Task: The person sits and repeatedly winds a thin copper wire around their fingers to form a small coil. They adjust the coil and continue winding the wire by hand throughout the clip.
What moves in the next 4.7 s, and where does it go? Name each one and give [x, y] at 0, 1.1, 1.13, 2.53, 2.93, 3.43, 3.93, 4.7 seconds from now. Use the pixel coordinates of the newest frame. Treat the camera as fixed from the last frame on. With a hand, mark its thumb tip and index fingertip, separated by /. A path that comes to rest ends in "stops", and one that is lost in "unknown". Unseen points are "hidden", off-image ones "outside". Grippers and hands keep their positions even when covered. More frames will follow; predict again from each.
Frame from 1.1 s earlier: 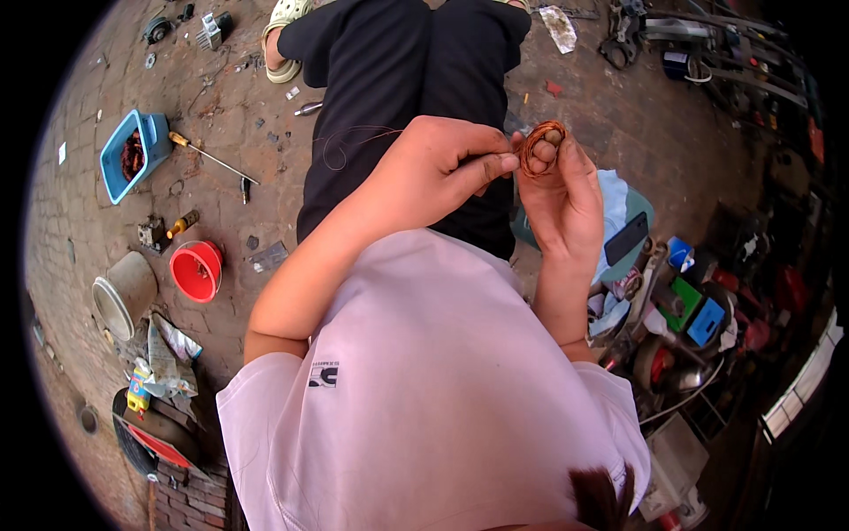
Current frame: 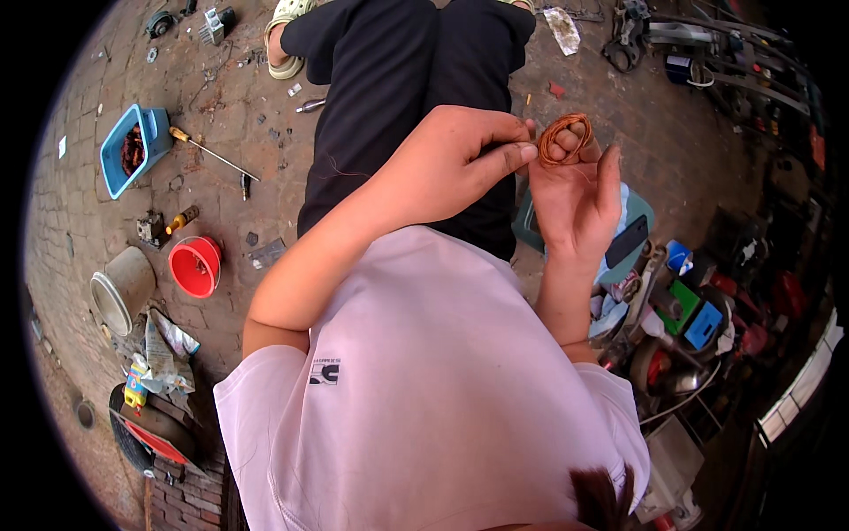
copper wire coil with loose strand: [565, 139] [531, 127] [529, 128] [539, 143] [570, 171] [540, 131] [609, 91] [585, 169]
left hand: [526, 152]/[512, 160] [500, 134]/[506, 125] [499, 128]/[505, 120] [527, 185]/[527, 182] [436, 157]/[432, 163] [182, 296]/[190, 301] [231, 225]/[235, 236] [155, 224]/[160, 232]
right hand: [617, 155]/[574, 124] [523, 146]/[525, 127] [520, 147]/[521, 129] [545, 160]/[541, 146] [598, 163]/[576, 155] [583, 108]/[558, 114] [625, 92]/[624, 92] [567, 153]/[581, 162]

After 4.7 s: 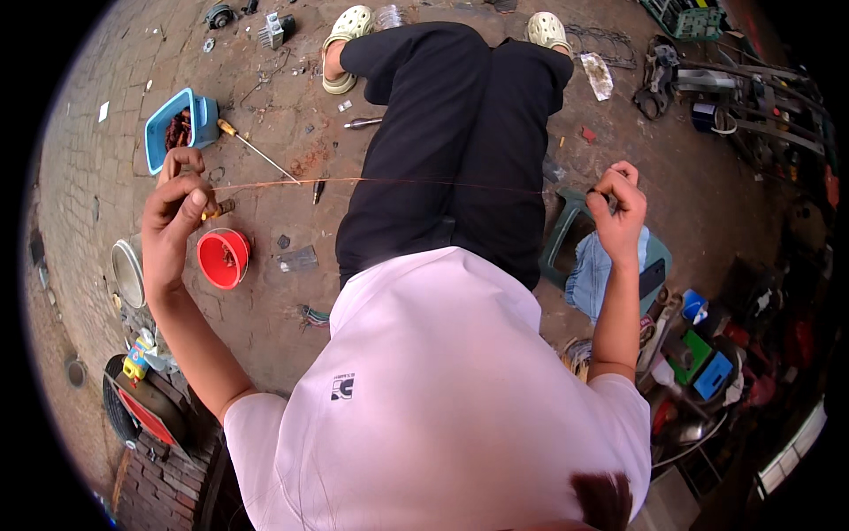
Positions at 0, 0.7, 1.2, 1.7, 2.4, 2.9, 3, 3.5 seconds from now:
copper wire coil with loose strand: [609, 200] [606, 151] [683, 115] [638, 213] [578, 175] [514, 132] [513, 170] [579, 96]
left hand: [210, 194]/[211, 205] [253, 143]/[257, 157] [330, 133]/[328, 145] [337, 129]/[335, 135] [397, 121]/[396, 133] [449, 155]/[444, 152] [449, 123]/[444, 124] [475, 144]/[479, 145]
right hand: [594, 190]/[606, 200] [585, 163]/[616, 149] [710, 188]/[691, 116] [661, 213]/[634, 180] [606, 203]/[581, 158] [490, 194]/[520, 132] [506, 220]/[514, 155] [540, 147]/[585, 93]

